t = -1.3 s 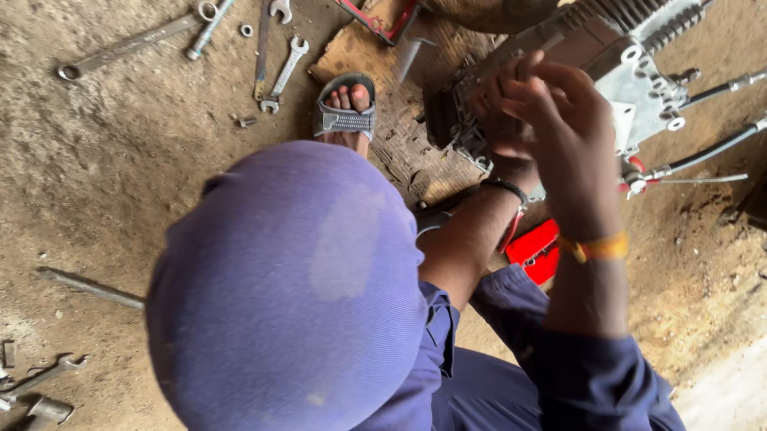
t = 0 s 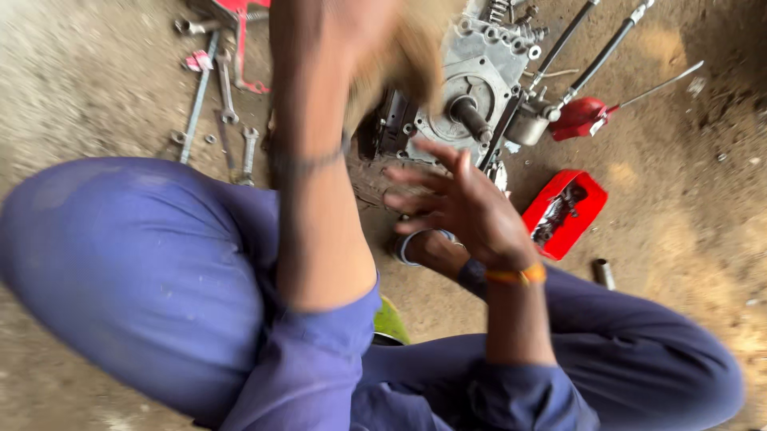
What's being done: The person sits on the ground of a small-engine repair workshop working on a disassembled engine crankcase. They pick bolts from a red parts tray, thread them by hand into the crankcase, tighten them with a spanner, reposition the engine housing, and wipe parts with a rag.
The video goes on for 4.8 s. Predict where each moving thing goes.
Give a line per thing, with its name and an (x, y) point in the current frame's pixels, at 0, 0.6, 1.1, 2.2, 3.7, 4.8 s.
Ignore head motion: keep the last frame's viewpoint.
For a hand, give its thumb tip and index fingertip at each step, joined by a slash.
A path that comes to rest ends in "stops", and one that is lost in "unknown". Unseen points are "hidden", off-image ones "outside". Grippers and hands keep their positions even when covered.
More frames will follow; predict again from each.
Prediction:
dirty tan rag: (398, 57) (414, 175) (396, 193) (327, 217) (328, 15) (328, 15)
left hand: outside (428, 234)/(390, 166) (494, 246)/(473, 166) (442, 184)/(441, 100) outside (219, 174)/(204, 106)
right hand: (461, 154)/(415, 147) (410, 166)/(388, 133) (391, 186)/(378, 150) (406, 162)/(397, 141) (592, 257)/(569, 214) unknown

